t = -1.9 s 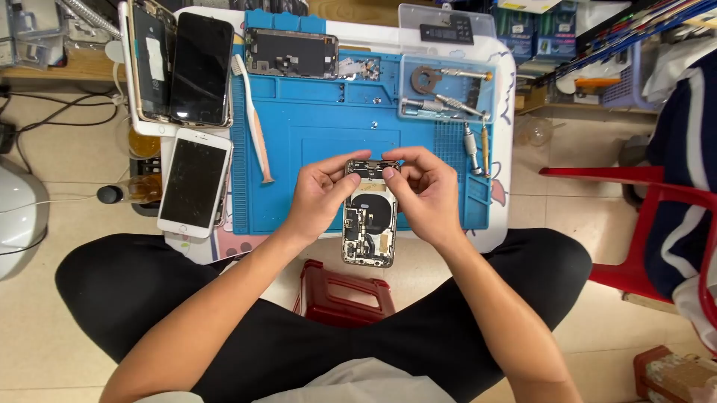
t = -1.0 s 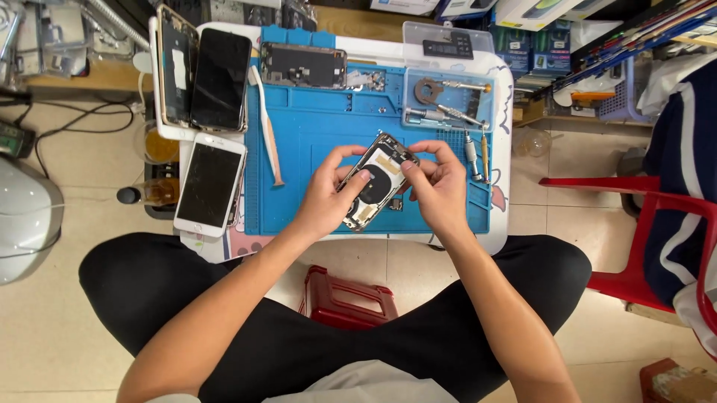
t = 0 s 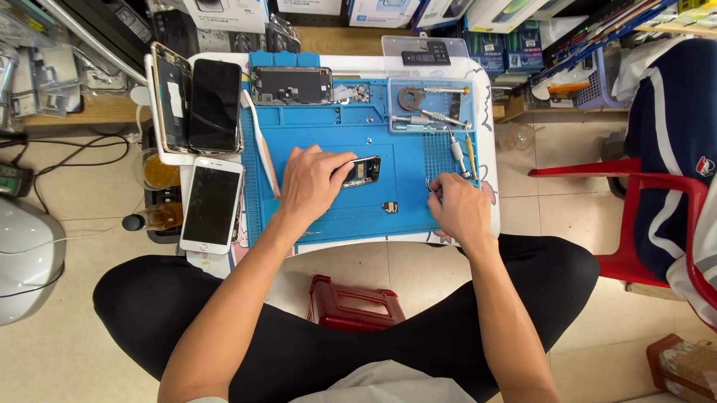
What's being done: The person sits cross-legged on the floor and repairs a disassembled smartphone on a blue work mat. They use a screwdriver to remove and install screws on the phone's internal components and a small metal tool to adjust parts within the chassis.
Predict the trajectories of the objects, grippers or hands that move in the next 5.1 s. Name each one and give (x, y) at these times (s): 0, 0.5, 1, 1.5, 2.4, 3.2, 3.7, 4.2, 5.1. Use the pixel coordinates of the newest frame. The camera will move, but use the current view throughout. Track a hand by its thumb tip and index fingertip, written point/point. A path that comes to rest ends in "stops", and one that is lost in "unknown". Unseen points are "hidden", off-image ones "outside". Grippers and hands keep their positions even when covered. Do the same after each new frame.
metal tweezers: (432, 193) (436, 191) (441, 190) (426, 196) (441, 192) (349, 244) (326, 242) (304, 250) (298, 247)
left hand: (349, 161)/(358, 157) (349, 159)/(351, 157) (349, 161)/(345, 159) (285, 161)/(288, 159) (282, 211)/(283, 208) (288, 212)/(289, 217) (285, 205)/(274, 216) (284, 206)/(275, 214) (276, 209)/(277, 211)
right hand: (433, 194)/(436, 193) (441, 193)/(448, 192) (441, 196)/(439, 187) (419, 197)/(418, 190) (430, 195)/(431, 192) (336, 245)/(334, 237) (307, 242)/(306, 238) (291, 241)/(288, 239) (287, 240)/(283, 239)

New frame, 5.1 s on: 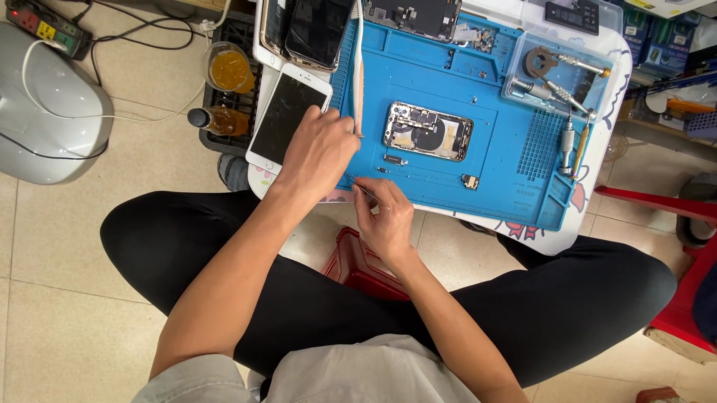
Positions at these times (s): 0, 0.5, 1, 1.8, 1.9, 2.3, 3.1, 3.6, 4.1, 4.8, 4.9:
metal tweezers: (371, 196) (403, 191) (448, 182) (615, 196) (600, 191) (586, 170) stops
silver precision screwdriver: (567, 146) (567, 146) (567, 146) (567, 146) (567, 146) (567, 146) (567, 140) (610, 184) (558, 206) (546, 206) (545, 208)
left hand: (350, 148)/(349, 150) (358, 159)/(346, 154) (387, 164)/(372, 166) (501, 211)/(491, 192) (498, 207)/(488, 189) (495, 209)/(481, 191) (472, 228)/(459, 203) (506, 190)/(500, 190) (508, 192)/(505, 192) (504, 192)/(496, 197) (503, 192)/(496, 199)
right hand: (357, 185)/(354, 183) (374, 184)/(375, 180) (399, 175)/(397, 170) (550, 189)/(546, 178) (544, 193)/(539, 179) (541, 190)/(526, 182) (564, 150)/(575, 148) (643, 185)/(618, 174) (558, 202)/(544, 195) (548, 203)/(533, 198) (544, 206)/(530, 200)

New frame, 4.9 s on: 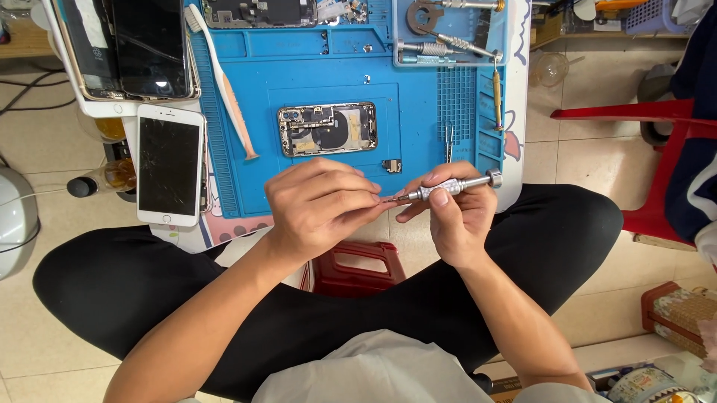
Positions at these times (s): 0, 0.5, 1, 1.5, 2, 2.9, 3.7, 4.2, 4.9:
silver precision screwdriver: (447, 188) (443, 192) (441, 186) (440, 185) (438, 181) (438, 179) (441, 140) (427, 152) (444, 160)
left hand: (384, 192)/(377, 203) (387, 197)/(379, 202) (386, 194)/(380, 198) (389, 192)/(381, 198) (388, 189)/(378, 193) (387, 187)/(376, 188) (322, 124)/(329, 124) (344, 161)/(336, 142) (345, 167)/(342, 147)
right hand: (439, 190)/(430, 183) (430, 193)/(423, 186) (433, 186)/(423, 181) (429, 185)/(422, 180) (429, 179)/(420, 175) (425, 178)/(418, 172) (429, 134)/(424, 132) (412, 149)/(412, 144) (432, 157)/(431, 152)

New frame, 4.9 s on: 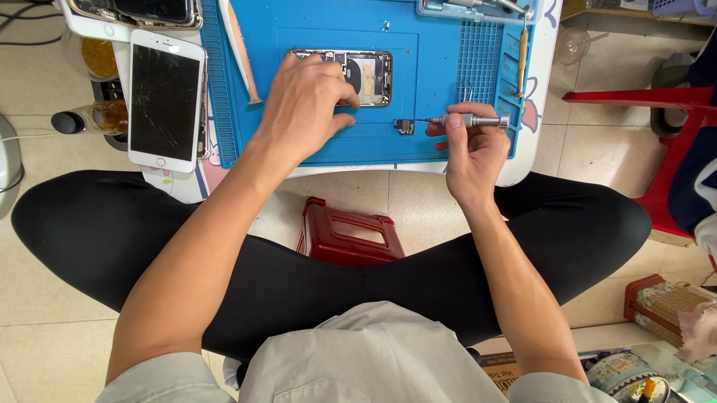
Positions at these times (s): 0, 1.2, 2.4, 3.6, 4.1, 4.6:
silver precision screwdriver: (465, 120) (485, 119) (507, 115) (489, 107) (505, 103) (514, 97)
left hand: (356, 124)/(354, 102) (364, 148)/(361, 99) (346, 134)/(359, 99) (349, 136)/(357, 96) (349, 106)/(348, 105) (341, 107)/(347, 39)
right hand: (453, 115)/(451, 111) (473, 112)/(468, 108) (499, 106)/(490, 103) (473, 100)/(475, 96) (491, 95)/(487, 89) (500, 87)/(497, 82)

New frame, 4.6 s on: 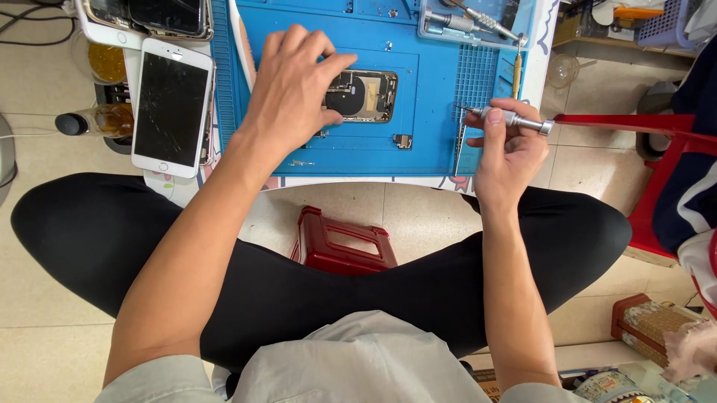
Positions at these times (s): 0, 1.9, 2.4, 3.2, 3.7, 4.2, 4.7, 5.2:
silver precision screwdriver: (507, 119) (507, 132) (520, 142) hidden hidden hidden hidden (603, 173)
small red plastic stool: (344, 243) (344, 243) (344, 243) (344, 243) (347, 246) (341, 255) stops
right hand: (495, 109)/(491, 104) (500, 124)/(492, 119) (512, 132)/(504, 124) (569, 113)/(564, 101) (554, 73)/(552, 63) (551, 110)/(539, 102) (556, 156)/(554, 149) (582, 163)/(585, 147)

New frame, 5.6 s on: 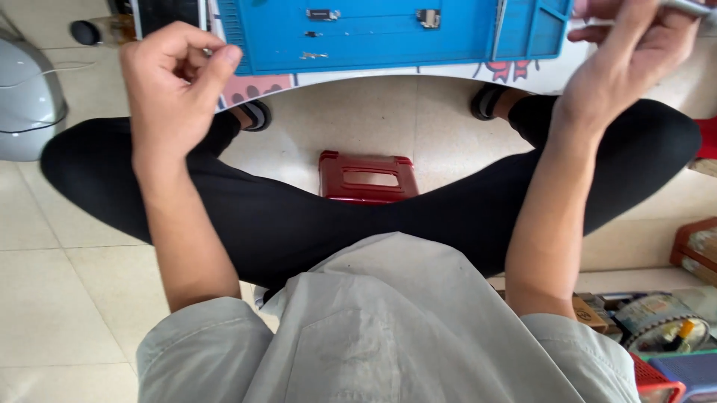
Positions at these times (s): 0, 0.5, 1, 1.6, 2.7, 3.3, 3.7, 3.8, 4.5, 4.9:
silver precision screwdriver: (681, 6) (628, 15) outside (560, 2) hidden outside outside outside outside outside
left hand: (233, 45)/(229, 56) (286, 30)/(269, 56) (298, 22)/(285, 38) (288, 15)/(253, 67) unknown
right hand: outside/(629, 7) (617, 4)/outside outside (572, 13)/(572, 4) outside outside outside outside outside outside

